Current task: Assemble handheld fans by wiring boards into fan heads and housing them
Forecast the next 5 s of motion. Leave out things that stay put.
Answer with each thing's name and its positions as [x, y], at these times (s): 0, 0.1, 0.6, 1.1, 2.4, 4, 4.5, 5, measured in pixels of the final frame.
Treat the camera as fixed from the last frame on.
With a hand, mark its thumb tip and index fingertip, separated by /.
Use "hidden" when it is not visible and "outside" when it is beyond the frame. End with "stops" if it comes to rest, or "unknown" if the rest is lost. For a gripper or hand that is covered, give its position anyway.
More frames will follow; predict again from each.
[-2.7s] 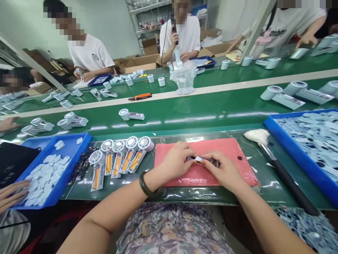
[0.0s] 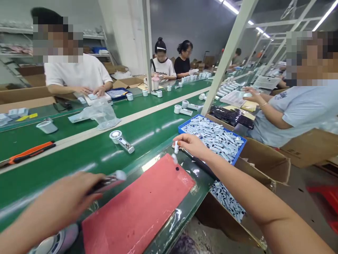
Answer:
light blue handheld fan: [105, 183] [133, 194] [139, 197] [144, 196] [157, 211] [106, 151] stops
light blue handheld fan: hidden hidden hidden hidden outside outside outside [99, 221]
small light blue cover plate: [176, 147] [172, 154] [173, 180] [171, 174] [159, 205] hidden hidden hidden
small light blue cover plate: hidden hidden hidden hidden hidden hidden [164, 174] [172, 175]
left hand: [96, 191]/[105, 184] [122, 199]/[129, 195] [131, 202]/[135, 195] [141, 200]/[139, 187] [154, 217]/[155, 207] outside unknown
right hand: [176, 143]/[172, 143] [172, 150]/[167, 150] [173, 186]/[170, 183] [173, 175]/[167, 172] [160, 212]/[149, 203] unknown

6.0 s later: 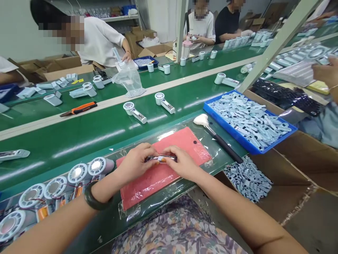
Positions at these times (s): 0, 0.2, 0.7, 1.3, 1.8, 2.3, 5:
light blue handheld fan: [157, 158] [162, 170] [164, 172] [158, 159] [156, 160] [162, 169] [128, 112]
light blue handheld fan: [12, 155] [12, 155] [12, 155] [12, 155] [12, 155] [12, 155] [164, 154]
small light blue cover plate: [161, 158] [163, 166] [162, 165] [159, 154] [159, 155] [163, 165] hidden
left hand: [156, 161]/[158, 161] [158, 171]/[161, 167] [158, 169]/[161, 166] [155, 157]/[157, 155] [155, 157]/[158, 155] [158, 172]/[161, 165] [160, 161]/[158, 158]
right hand: [163, 161]/[161, 155] [163, 173]/[158, 161] [162, 169]/[157, 162] [161, 156]/[158, 155] [164, 156]/[159, 157] [164, 170]/[158, 162] [187, 145]/[183, 142]

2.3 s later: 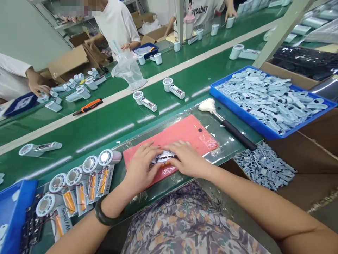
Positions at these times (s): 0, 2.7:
light blue handheld fan: [163, 157] [127, 103]
light blue handheld fan: [40, 148] [169, 144]
left hand: [161, 161]/[164, 154] [163, 151]/[162, 148]
right hand: [168, 159]/[161, 151] [190, 133]/[187, 131]

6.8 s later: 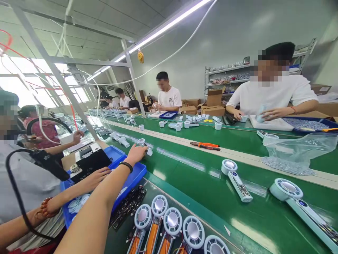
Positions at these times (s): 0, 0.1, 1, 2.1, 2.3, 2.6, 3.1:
light blue handheld fan: [144, 147] [144, 146] outside hidden hidden outside hidden

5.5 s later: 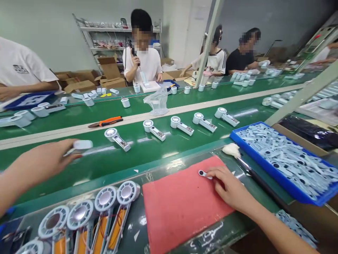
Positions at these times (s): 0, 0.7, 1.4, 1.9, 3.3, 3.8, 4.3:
light blue handheld fan: [74, 147] [187, 195] [194, 202] [190, 208] [105, 145] stops
light blue handheld fan: hidden hidden outside outside outside [22, 202] [179, 205]
small light blue cover plate: [205, 174] [202, 187] [196, 200] [194, 205] hidden hidden hidden
left hand: [91, 154]/[92, 153] [185, 200]/[186, 189] [191, 206]/[191, 205] [189, 213]/[193, 205] outside unknown
right hand: [214, 180]/[206, 179] [208, 190]/[202, 187] [198, 203]/[191, 191] [197, 212]/[187, 200] unknown

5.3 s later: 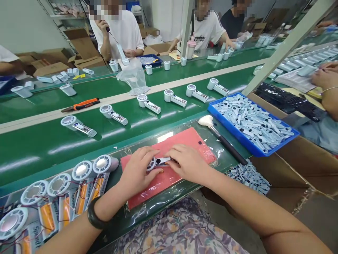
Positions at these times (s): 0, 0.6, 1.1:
light blue handheld fan: [157, 164] [163, 163] [165, 176]
small light blue cover plate: [163, 161] [165, 162] [167, 170]
left hand: [161, 166]/[161, 154] [157, 163]/[163, 161] [162, 179]/[165, 171]
right hand: [168, 161]/[165, 160] [167, 162]/[163, 163] [169, 178]/[161, 168]

